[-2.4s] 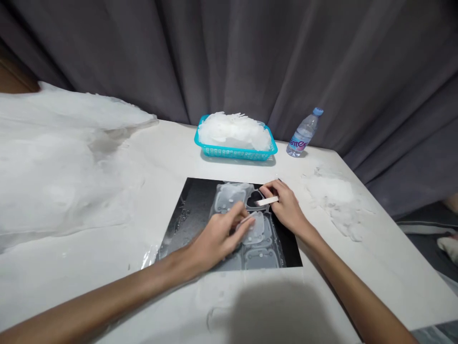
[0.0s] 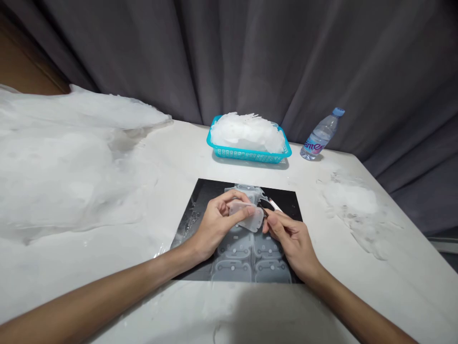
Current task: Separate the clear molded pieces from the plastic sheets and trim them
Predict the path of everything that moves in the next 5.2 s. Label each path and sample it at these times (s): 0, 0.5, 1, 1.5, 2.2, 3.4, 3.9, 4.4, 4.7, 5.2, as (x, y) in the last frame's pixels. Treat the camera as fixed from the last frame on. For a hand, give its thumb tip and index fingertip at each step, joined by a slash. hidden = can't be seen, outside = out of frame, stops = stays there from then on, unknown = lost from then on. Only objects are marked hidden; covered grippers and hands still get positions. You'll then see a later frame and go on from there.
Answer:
white craft knife: (276, 206) (276, 206) (276, 206) (276, 206) (276, 206) (276, 206) (276, 206) (283, 216) (294, 213) (300, 211)
pink thread snips: (268, 213) (270, 205) (265, 210) (266, 211) (268, 207) (299, 193) (298, 194) (298, 199) stops
clear molded plastic piece: (248, 216) (253, 220) (255, 221) (256, 221) (256, 221) (253, 222) (253, 222) (252, 222) (252, 223) (245, 148)
left hand: (255, 208)/(246, 207) (259, 211)/(251, 213) (259, 212)/(252, 212) (258, 213)/(252, 210) (259, 213)/(252, 211) (256, 201)/(259, 205) (250, 194)/(257, 204) (248, 187)/(257, 205) (251, 192)/(259, 205) (246, 138)/(242, 139)
right hand: (269, 216)/(268, 238) (276, 210)/(272, 230) (272, 219)/(259, 207) (271, 220)/(260, 206) (273, 216)/(261, 214) (298, 193)/(295, 189) (299, 196)/(294, 189) (285, 221)/(279, 207) (297, 222)/(294, 212) (294, 211)/(297, 213)

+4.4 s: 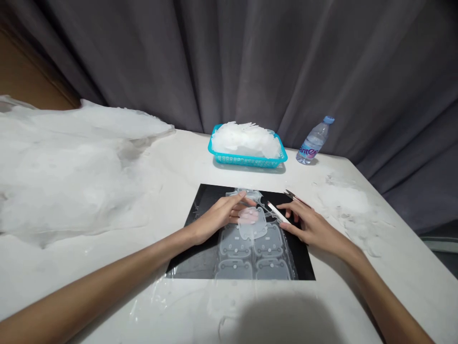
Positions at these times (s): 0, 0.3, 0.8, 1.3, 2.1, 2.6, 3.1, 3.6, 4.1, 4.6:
white craft knife: (281, 217) (291, 213) (298, 212) (299, 211) (294, 230) (279, 242) (264, 238) (258, 245) (254, 250) (262, 247)
clear molded plastic piece: (253, 223) (252, 224) (244, 155) (241, 124) hidden hidden hidden hidden hidden hidden
left hand: (248, 190)/(257, 207) (251, 195)/(258, 207) (245, 146)/(241, 146) (245, 126)/(240, 126) (238, 248)/(240, 216) (235, 233)/(237, 187) (232, 247)/(240, 225) (235, 246)/(238, 223) stops
right hand: (283, 221)/(278, 208) (295, 222)/(291, 213) (292, 213)/(295, 214) (292, 210)/(299, 213) (265, 227)/(265, 230) (256, 233)/(251, 231) (242, 236)/(241, 238) (239, 239)/(235, 241) stops

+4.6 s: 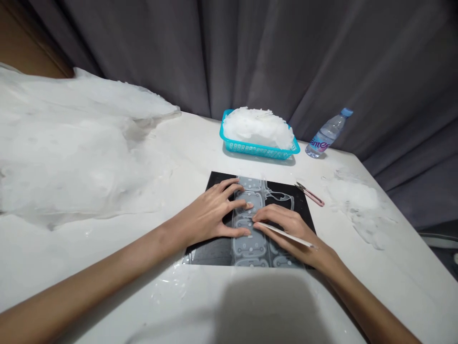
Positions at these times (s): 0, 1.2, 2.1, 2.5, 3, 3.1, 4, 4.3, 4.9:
white craft knife: (286, 235) (274, 237) (290, 233) (308, 232) (284, 225) (283, 227) (281, 240) (261, 246) (263, 240)
left hand: (249, 235)/(249, 208) (252, 224)/(233, 206) (248, 191)/(246, 216) (254, 197)/(254, 207) (257, 205)/(255, 202) (258, 207)/(256, 204) (252, 194)/(258, 207) (249, 195)/(253, 216) (251, 207)/(250, 215)
right hand: (259, 227)/(253, 228) (252, 221)/(243, 211) (262, 217)/(249, 211) (292, 197)/(273, 200) (263, 209)/(262, 212) (261, 210)/(262, 213) (263, 214)/(266, 194) (256, 214)/(247, 205) (267, 202)/(261, 201)

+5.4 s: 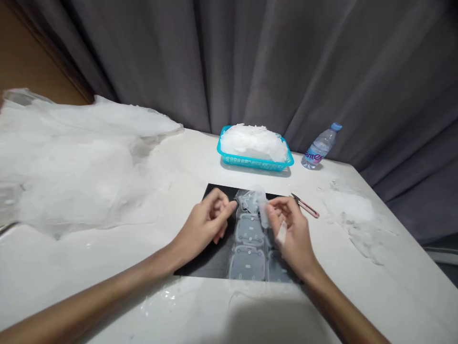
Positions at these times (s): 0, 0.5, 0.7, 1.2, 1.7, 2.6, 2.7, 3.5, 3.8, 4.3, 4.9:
white craft knife: (282, 233) (272, 240) (264, 236) (286, 206) (281, 257) (381, 201) (384, 197) (302, 246) (297, 248) (301, 250) (295, 252)
clear molded plastic sheet: (260, 244) (254, 245) (256, 247) (267, 241) (261, 243) (260, 242) (257, 239) (253, 240) stops
clear molded plastic piece: (261, 207) (247, 240) (247, 246) (250, 236) (252, 234) hidden hidden hidden hidden hidden hidden
left hand: (238, 203)/(232, 213) (250, 225)/(252, 217) (249, 228)/(252, 217) (248, 225)/(252, 223) (248, 231)/(250, 230) (251, 248)/(256, 224) (247, 242)/(251, 222) (261, 253)/(264, 219) (263, 250)/(263, 217) (264, 245)/(262, 218) (264, 243)/(263, 217)
right hand: (269, 209)/(269, 208) (258, 219)/(254, 211) (251, 223)/(253, 221) (281, 194)/(281, 190) (263, 233)/(259, 235) (370, 190)/(368, 192) (384, 184)/(376, 188) (274, 237)/(272, 240) (271, 237)/(268, 239) (276, 238)/(272, 241) (272, 240)/(267, 240)

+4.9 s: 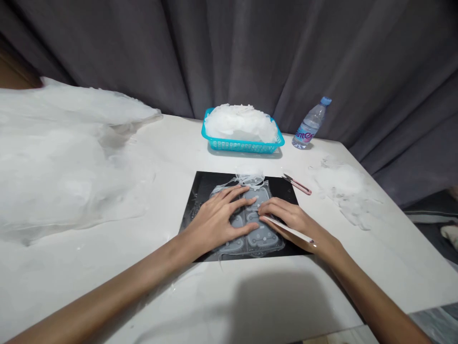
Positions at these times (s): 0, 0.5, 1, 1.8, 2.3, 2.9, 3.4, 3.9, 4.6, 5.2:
white craft knife: (288, 229) (288, 229) (283, 228) (305, 220) (275, 222) (284, 216) (284, 220) (271, 213) (263, 217) (283, 191)
clear molded plastic sheet: (245, 220) (245, 220) (245, 220) (245, 220) (244, 228) (244, 229) (244, 231) (244, 222) (247, 214) (254, 224)
clear molded plastic piece: (258, 200) (258, 200) (258, 200) (243, 210) (243, 206) (245, 210) (244, 212) (247, 223) (243, 215) (239, 209)
left hand: (258, 225)/(255, 201) (259, 230)/(256, 199) (257, 222)/(251, 192) (247, 198)/(243, 202) (245, 197)/(241, 201) (252, 203)/(249, 205) (250, 204)/(248, 197) (254, 211)/(253, 216) (249, 226)/(249, 236) (247, 202)/(244, 200)
right hand: (266, 221)/(261, 221) (268, 219)/(263, 221) (261, 216)/(250, 212) (267, 214)/(255, 203) (260, 207)/(257, 208) (262, 203)/(256, 212) (261, 207)/(257, 213) (264, 201)/(259, 206) (253, 202)/(253, 208) (275, 190)/(280, 184)

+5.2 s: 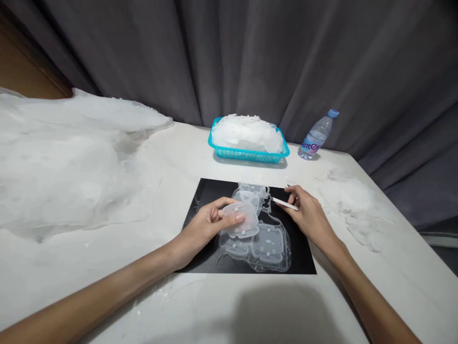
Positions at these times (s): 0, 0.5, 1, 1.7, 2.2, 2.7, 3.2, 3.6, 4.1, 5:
white craft knife: (286, 204) (278, 211) (278, 211) (278, 211) (278, 211) (278, 211) (278, 211) (278, 211) (278, 211) (274, 210)
pink thread snips: (299, 196) (297, 194) (284, 197) (255, 217) (253, 225) (254, 223) (252, 221) (255, 218) (288, 190) (289, 189)
clear molded plastic sheet: (254, 236) (246, 240) stops
clear molded plastic piece: (240, 220) (235, 217) (237, 228) (240, 226) (241, 228) (241, 229) (242, 229) (245, 229) (243, 230) (243, 219)
left hand: (247, 214)/(246, 211) (246, 217)/(242, 205) (247, 220)/(240, 215) (242, 215)/(237, 216) (242, 218)/(235, 218) (243, 220)/(234, 218) (245, 219)/(236, 220) (246, 220)/(236, 221) (246, 216)/(235, 219) (232, 193)/(244, 200)
right hand: (278, 201)/(283, 195) (297, 194)/(298, 192) (289, 194)/(282, 202) (260, 224)/(242, 221) (259, 229)/(244, 217) (258, 229)/(243, 218) (258, 229)/(242, 216) (263, 224)/(245, 218) (290, 193)/(281, 199) (281, 206)/(280, 200)

